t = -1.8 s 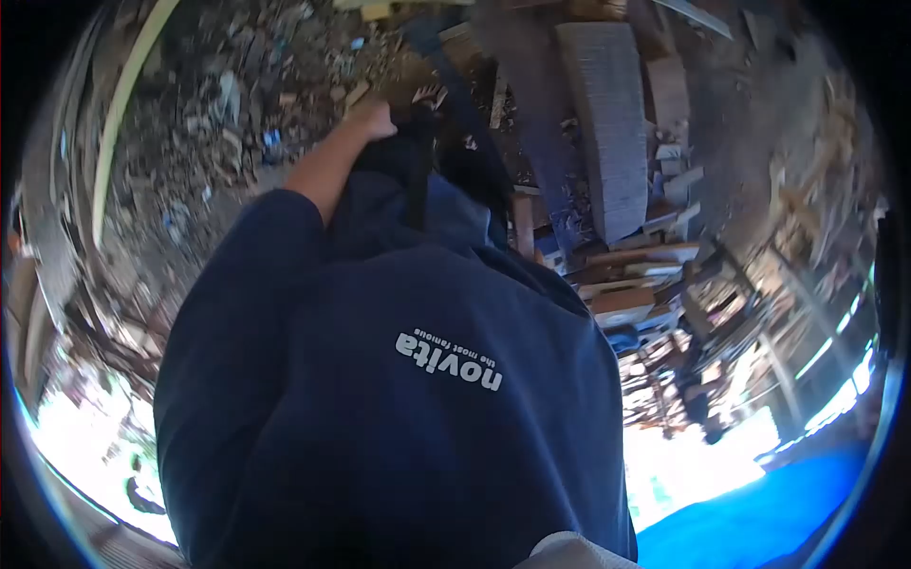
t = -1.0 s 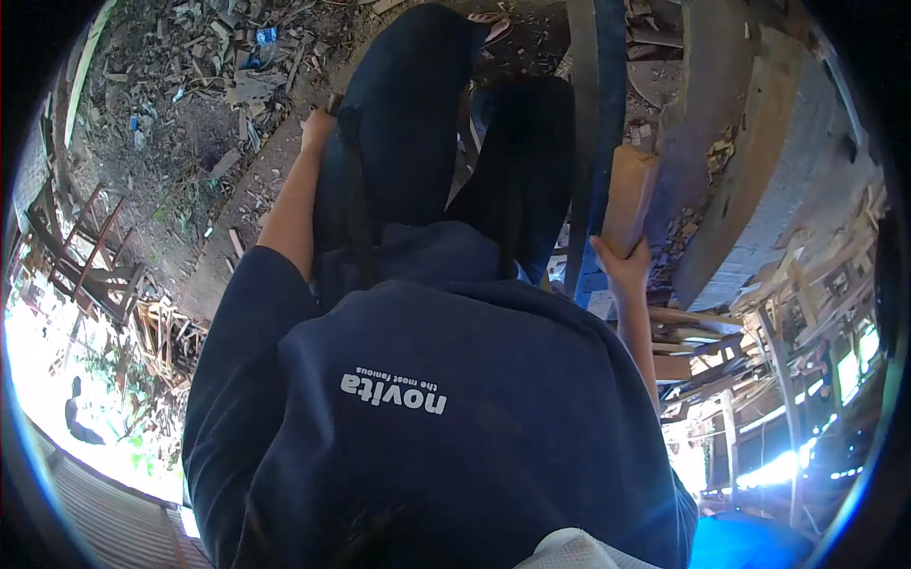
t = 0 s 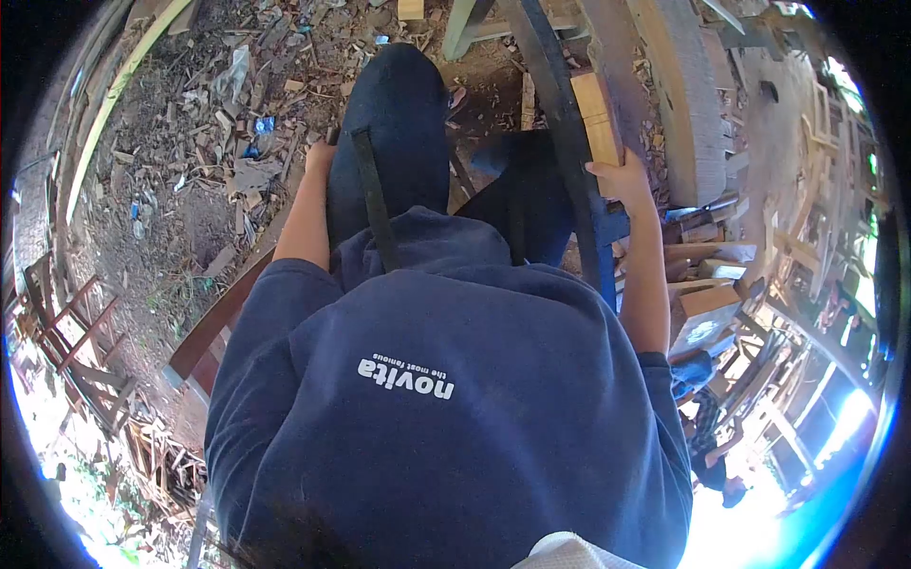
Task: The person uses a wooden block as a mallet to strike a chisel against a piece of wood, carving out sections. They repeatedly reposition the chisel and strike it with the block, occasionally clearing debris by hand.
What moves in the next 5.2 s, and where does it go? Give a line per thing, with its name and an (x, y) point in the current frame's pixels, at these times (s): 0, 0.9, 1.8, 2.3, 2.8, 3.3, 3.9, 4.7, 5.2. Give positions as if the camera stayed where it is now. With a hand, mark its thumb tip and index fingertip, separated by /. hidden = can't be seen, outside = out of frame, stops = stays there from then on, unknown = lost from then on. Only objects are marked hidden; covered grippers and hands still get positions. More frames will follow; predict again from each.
wooden mallet block: (598, 122) (597, 126) (617, 122) (364, 9) (323, 1) (291, 40) (324, 3) outside outside
wood-handled chisel: (332, 137) hidden (368, 70) (310, 43) (334, 11) (302, 42) (320, 12) outside hidden
notched wood strip: (528, 100) (528, 100) (528, 100) (528, 100) (528, 100) (528, 100) (602, 70) (682, 48) (754, 78)
left hand: (344, 146)/(327, 146) (335, 155)/(322, 154) (388, 70)/(362, 52) outside/(340, 12) (304, 4)/(308, 11) (275, 39)/(277, 45) (334, 2)/(316, 11) outside outside
right hand: (590, 163)/(607, 152) (590, 165)/(608, 153) (589, 152)/(612, 153) (375, 50)/(390, 36) (478, 92)/(483, 102) (480, 84)/(486, 85) (441, 87)/(447, 88) (739, 103)/(748, 85) (749, 88)/(783, 107)

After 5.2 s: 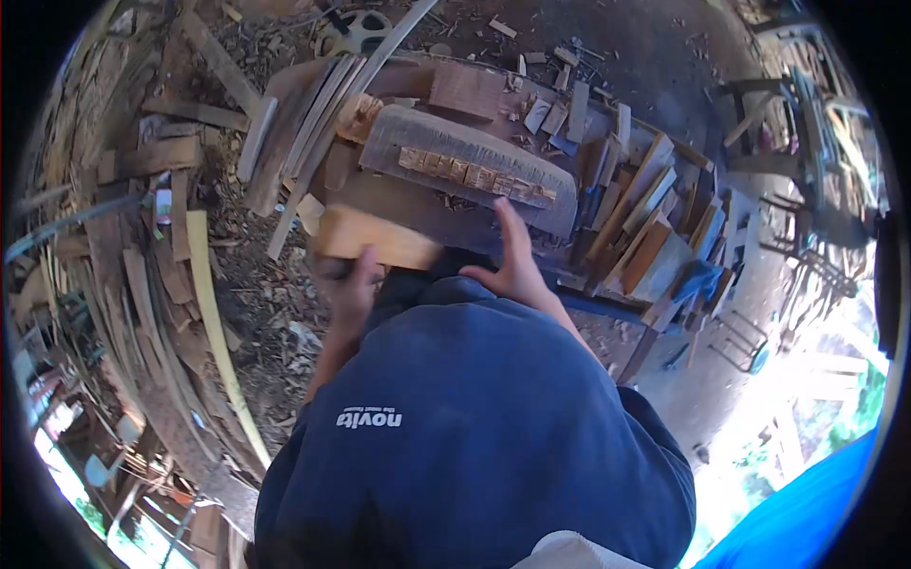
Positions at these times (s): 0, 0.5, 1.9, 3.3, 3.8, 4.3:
wooden mallet block: (377, 239) (570, 261) (591, 258) (580, 230) stops
wood-handled chisel: (342, 269) (436, 169) (460, 166) (446, 134) (496, 134) (504, 128)
notched wood strip: (477, 176) (477, 176) (496, 171) (498, 184) stops
left hand: (368, 250)/(348, 236) (443, 186)/(438, 159) (460, 182)/(459, 164) (490, 119)/(471, 124) (533, 123)/(516, 136) (536, 111)/(520, 124)
right hand: (475, 259)/(506, 202) (541, 300)/(557, 285) (574, 287)/(578, 280) (566, 261)/(574, 251) (570, 270)/(579, 262) (570, 269)/(580, 258)

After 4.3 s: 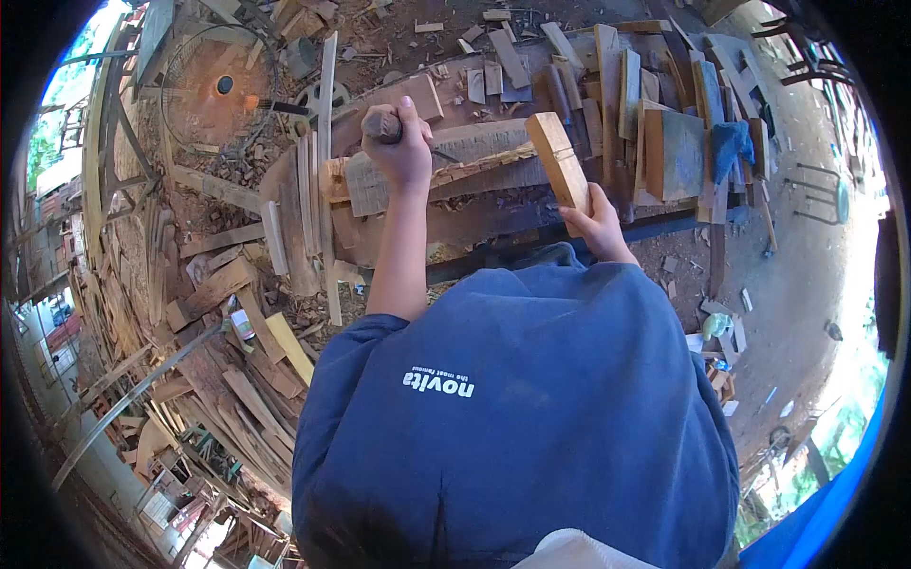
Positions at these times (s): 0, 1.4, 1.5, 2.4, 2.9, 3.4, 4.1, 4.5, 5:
wooden mallet block: (559, 168) (555, 166) (552, 160) (544, 139) (439, 21) (269, 111) (384, 124) (402, 79) (392, 48)
wood-handled chisel: (391, 131) (404, 119) (403, 115) (416, 105) (421, 117) (405, 125) (420, 122) stops
left hand: (406, 98)/(403, 117) (425, 96)/(421, 115) (424, 92)/(421, 112) (435, 89)/(431, 98) (435, 100)/(426, 105) (420, 108)/(413, 111) (444, 108)/(432, 108) stops
right hand: (564, 209)/(575, 193) (562, 209)/(573, 187) (559, 207)/(569, 182) (545, 200)/(570, 153) (436, 110)/outside (312, 187)/(283, 66) (425, 154)/(431, 110) (387, 137)/(411, 52) (427, 136)/(443, 90)

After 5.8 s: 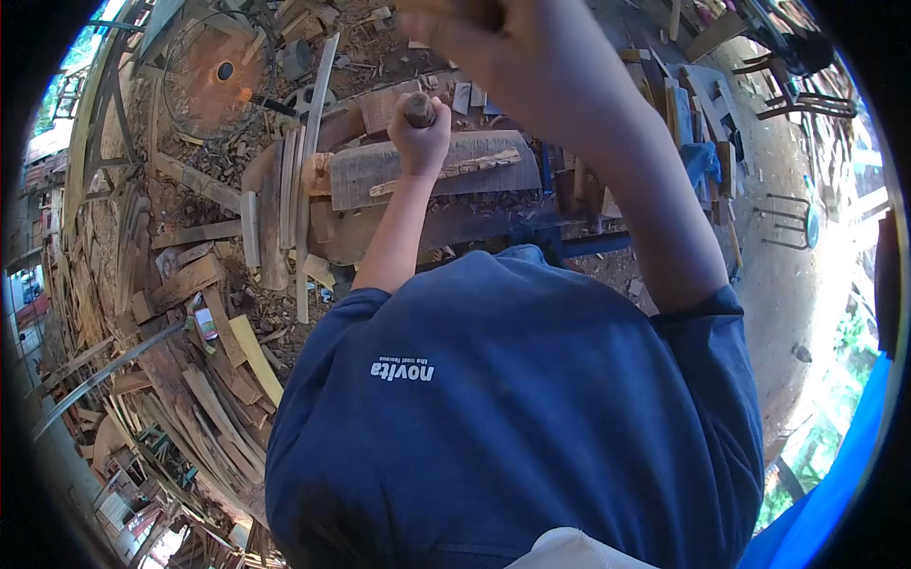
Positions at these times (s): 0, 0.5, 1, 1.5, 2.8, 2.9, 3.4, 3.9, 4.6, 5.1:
wooden mallet block: (455, 9) (441, 10) (428, 12) (416, 13) (438, 28) (413, 84) (396, 63) (458, 56) (452, 51) (417, 95)
left hand: (440, 100)/(431, 95) (425, 98)/(420, 104) (436, 95)/(426, 98) (442, 94)/(429, 93) (444, 105)/(429, 101) (439, 108)/(426, 103) (446, 111)/(430, 106) (433, 105)/(422, 108) (444, 109)/(431, 108) (445, 117)/(430, 113)
right hand: (422, 52)/(451, 14) (423, 55)/(442, 17) (409, 17)/outside (389, 69)/(406, 19) (409, 82)/(431, 45) (438, 115)/(455, 86) (448, 120)/(469, 91) (445, 114)/(470, 86) (443, 112)/(469, 79) (434, 131)/(458, 102)

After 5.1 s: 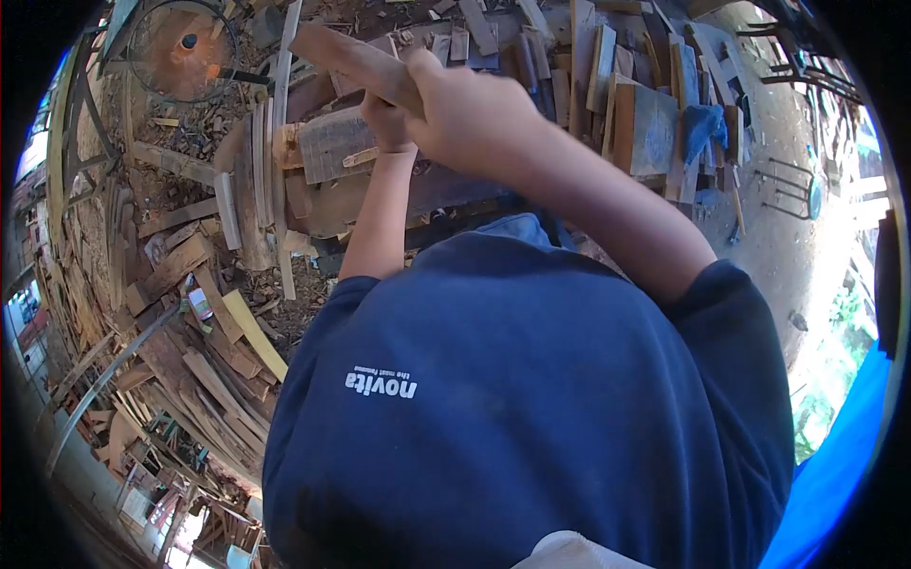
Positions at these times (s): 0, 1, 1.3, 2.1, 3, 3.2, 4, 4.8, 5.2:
wooden mallet block: (362, 67) (348, 22) (348, 69) (495, 37) (551, 137) stops
wood-handled chisel: hidden hidden hidden (387, 94) (417, 194) (417, 191) (387, 169) (424, 108) (433, 123)
notched wood strip: (364, 155) (364, 155) (364, 155) (364, 155) (364, 155) (364, 155) (265, 138) (336, 178) (367, 179)
left hand: (417, 79)/(400, 75) (414, 75)/(406, 70) (401, 79)/(397, 72) (414, 79)/(399, 81) (415, 193)/(378, 154) (375, 183)/(359, 175) (226, 138)/(234, 149) (245, 155)/(258, 163) (287, 130)/(293, 145)
right hand: (391, 106)/(422, 66) (363, 59)/(397, 18) (391, 109)/(410, 76) (492, 64)/(519, 43) (407, 175)/(410, 196) (403, 193)/(410, 198) (405, 221)/(403, 185) (398, 187)/(402, 142) (414, 191)/(425, 155)

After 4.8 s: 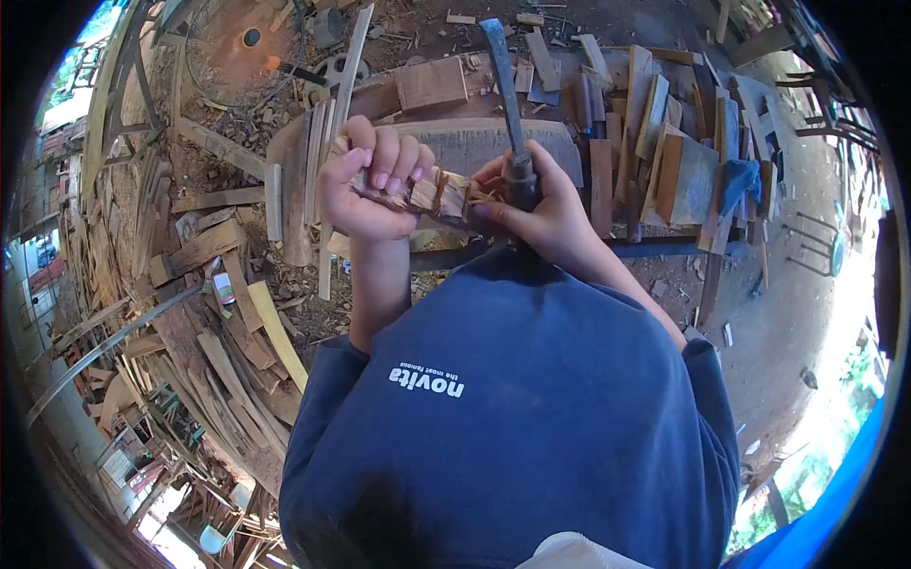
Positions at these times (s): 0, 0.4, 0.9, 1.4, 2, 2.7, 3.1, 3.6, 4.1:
wood-handled chisel: (515, 142) (522, 158) (579, 151) (596, 186) (561, 197) (522, 140) (448, 79) (471, 78) (496, 86)
notched wood strip: (427, 192) (459, 200) (476, 208) (487, 173) (495, 159) (461, 111) (506, 134) (505, 163) (505, 163)
left hand: (350, 152)/(359, 163) (398, 138)/(398, 153) (410, 136)/(412, 150) (400, 149)/(405, 157) (422, 148)/(428, 169) (529, 129)/(507, 99) (489, 65)/(455, 61) (496, 64)/(479, 67) (520, 73)/(504, 74)
right hand: (482, 211)/(491, 170) (496, 217)/(511, 185) (527, 187)/(550, 173) (583, 219)/(595, 200) (570, 215)/(572, 184) (536, 117)/(508, 118) (578, 120)/(564, 106) (618, 215)/(617, 211) (607, 227)/(613, 222)

